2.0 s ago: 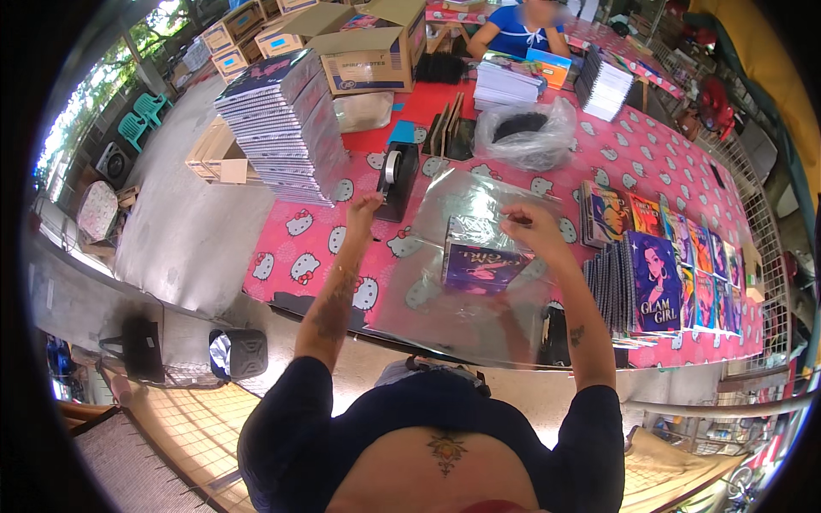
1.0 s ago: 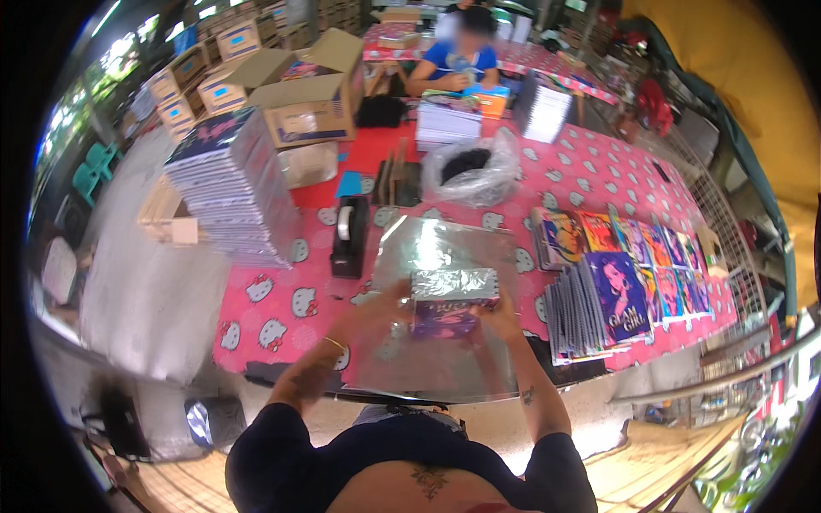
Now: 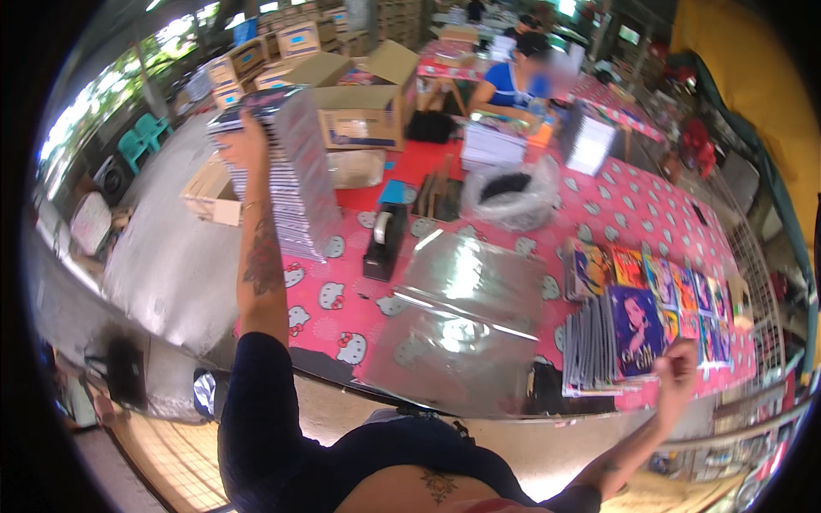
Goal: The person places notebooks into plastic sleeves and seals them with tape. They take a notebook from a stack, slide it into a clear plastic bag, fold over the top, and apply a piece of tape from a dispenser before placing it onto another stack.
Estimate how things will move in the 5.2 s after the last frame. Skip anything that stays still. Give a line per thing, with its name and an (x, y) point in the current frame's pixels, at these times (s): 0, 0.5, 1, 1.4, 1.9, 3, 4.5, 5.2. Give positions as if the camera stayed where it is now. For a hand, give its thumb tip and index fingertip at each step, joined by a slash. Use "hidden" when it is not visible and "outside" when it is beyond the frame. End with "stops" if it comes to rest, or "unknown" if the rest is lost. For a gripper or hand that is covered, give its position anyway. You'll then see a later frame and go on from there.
notebook bundle with purple front and blue back: (635, 330) (635, 330) (641, 329) (647, 313) (412, 292) (306, 290) (474, 318) (471, 317)
left hand: (253, 109)/(219, 136) (574, 320)/(594, 293) (581, 350)/(620, 331) (581, 341)/(612, 336) (395, 320)/(386, 284) (331, 312)/(309, 263) (448, 294)/(429, 298) (396, 344)/(395, 337)
right hand: (660, 360)/(667, 367) (710, 382)/(702, 386) (656, 332)/(650, 335) (670, 328)/(659, 309) (445, 313)/(472, 242) (329, 313)/(339, 276) (515, 327)/(509, 334) (501, 376)/(503, 367)

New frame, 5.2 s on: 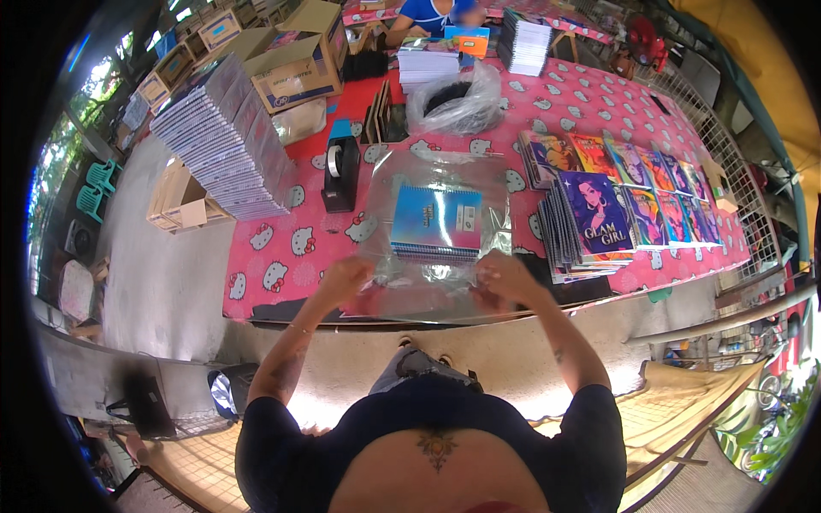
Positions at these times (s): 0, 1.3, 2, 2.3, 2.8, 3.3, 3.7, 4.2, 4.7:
clear plastic wrapping sheet: (434, 237) (440, 221) (441, 215) (443, 212) (438, 219) (436, 225) (436, 216) (438, 215) (441, 223)
left hand: (371, 269)/(369, 264) (437, 171)/(438, 164) (441, 166)/(444, 158) (442, 169)/(448, 157) (436, 224)/(441, 212) (439, 239)/(441, 225) (440, 236)/(445, 220) (447, 223)/(452, 205) (331, 189)/(332, 190)
right hand: (483, 274)/(482, 265) (421, 273)/(423, 243) (419, 273)/(422, 243) (422, 275)/(422, 243) (418, 269)/(422, 240) (426, 269)/(428, 238) (447, 253)/(450, 220) (452, 264)/(454, 234) (456, 263)/(456, 239)

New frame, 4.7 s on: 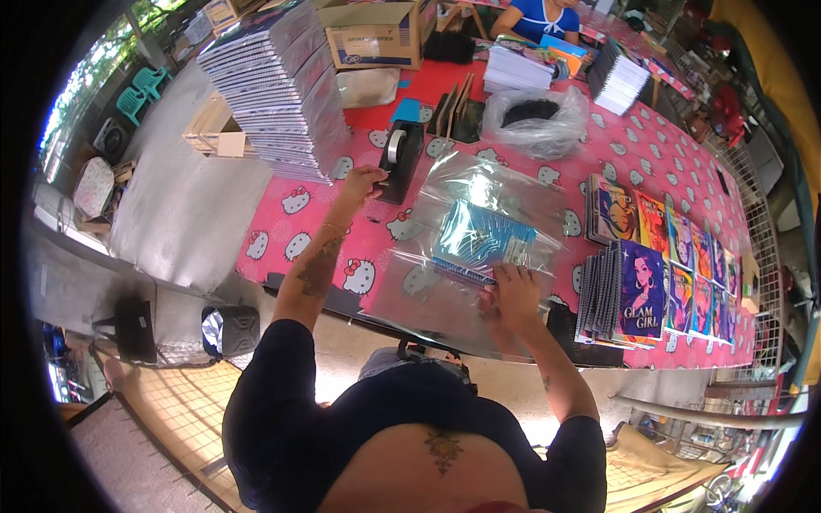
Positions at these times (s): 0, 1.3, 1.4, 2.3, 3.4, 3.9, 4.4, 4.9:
notebook bundle with purple front and blue back: (485, 244) (484, 245) (479, 245) (473, 229) (450, 223) (458, 226) (462, 228) (478, 229)
clear plastic wrapping sheet: (485, 244) (484, 245) (479, 245) (476, 227) (450, 214) (458, 217) (462, 218) (479, 218)
left hand: (380, 174)/(380, 175) (484, 250)/(471, 252) (481, 255)/(463, 256) (422, 217)/(427, 195) (378, 206)/(378, 208) (375, 204)/(373, 204) (441, 180)/(454, 159) (483, 189)/(489, 182)
right hand: (488, 291)/(496, 267) (483, 287)/(491, 268) (481, 288)/(491, 268) (542, 181)/(522, 195) (444, 214)/(450, 189) (437, 210)/(446, 181) (437, 214)/(443, 184) (494, 249)/(499, 214)

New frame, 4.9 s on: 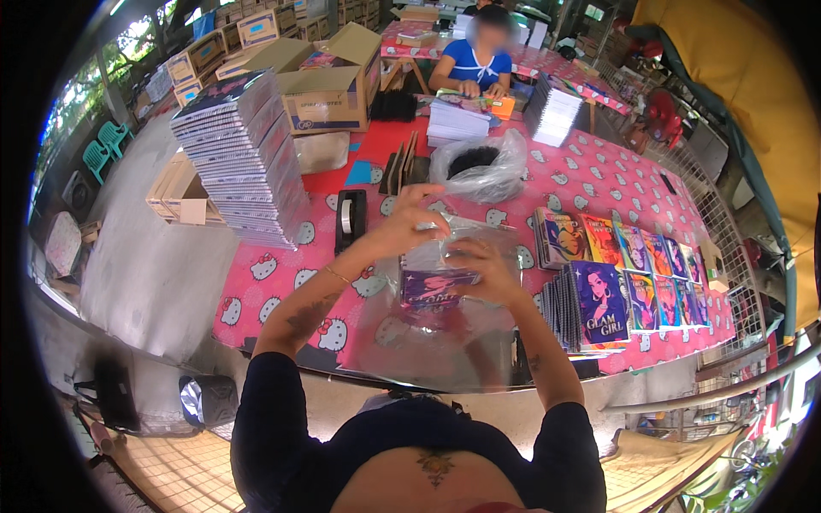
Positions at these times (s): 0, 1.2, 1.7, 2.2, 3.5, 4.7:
left hand: (438, 239)/(443, 232) (425, 213)/(425, 205) (427, 208)/(429, 197) (418, 245)/(423, 235) (331, 249)/(330, 249) (426, 248)/(429, 249)
right hand: (456, 292)/(456, 260) (445, 234)/(438, 221) (435, 221)/(428, 212) (458, 271)/(449, 225) (453, 244)/(452, 236) (448, 249)/(447, 229)

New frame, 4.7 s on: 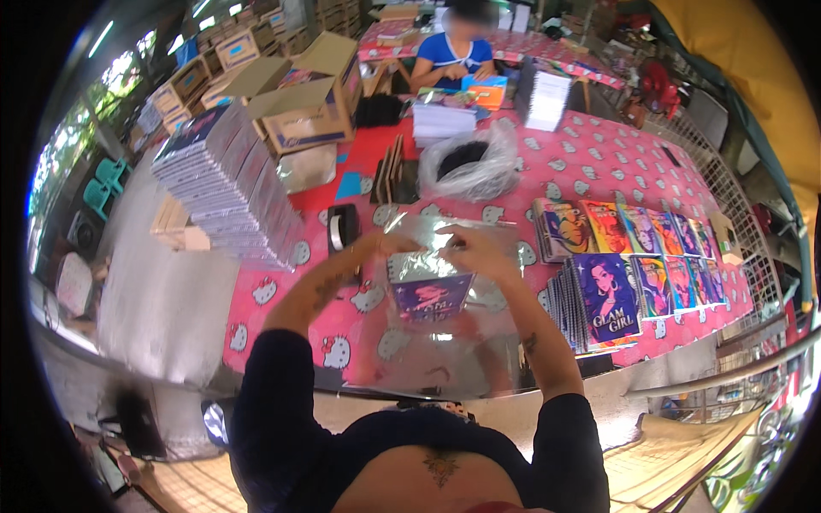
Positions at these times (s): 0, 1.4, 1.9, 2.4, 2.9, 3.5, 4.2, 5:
notebook bundle with purple front and blue back: (430, 285) (437, 314) (432, 311) (431, 315) (442, 304) (443, 302) (443, 307) (448, 299)
clear plastic wrapping sheet: (430, 276) (434, 298) (431, 300) (429, 302) (441, 295) (442, 294) (441, 290) (448, 289)
left hand: (422, 256)/(427, 255) (337, 258)/(334, 261) (353, 265)/(355, 257) (404, 264)/(411, 255) (445, 266)/(451, 260) (447, 268)/(453, 256) (415, 268)/(421, 253) (433, 284)/(428, 256)
right hand: (442, 256)/(440, 235) (429, 285)/(432, 252) (428, 292)/(438, 259) (444, 313)/(441, 287) (471, 317)/(464, 286) (464, 322)/(453, 295) (444, 240)/(444, 223) (459, 282)/(460, 260)

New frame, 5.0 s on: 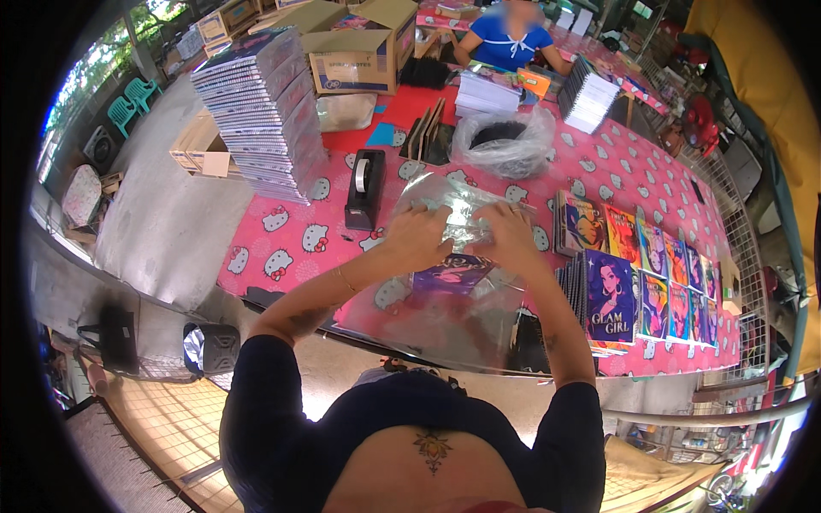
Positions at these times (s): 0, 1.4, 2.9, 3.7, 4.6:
notebook bundle with purple front and blue back: (455, 256) (437, 257) (237, 35) (246, 32) (246, 32)
clear plastic wrapping sheet: (458, 246) (437, 248) (237, 35) (246, 32) (246, 32)
bundle of Glam Girl spiral notebooks: (609, 296) (609, 296) (609, 296) (609, 296) (612, 271)
left hand: (442, 242)/(443, 214) (450, 228)/(447, 226) (225, 39)/(189, 64) (556, 313)/(592, 293) (555, 307)/(591, 308)
right hand: (469, 245)/(474, 224) (472, 232)/(476, 213) outside (639, 308)/(649, 308) (631, 301)/(627, 282)

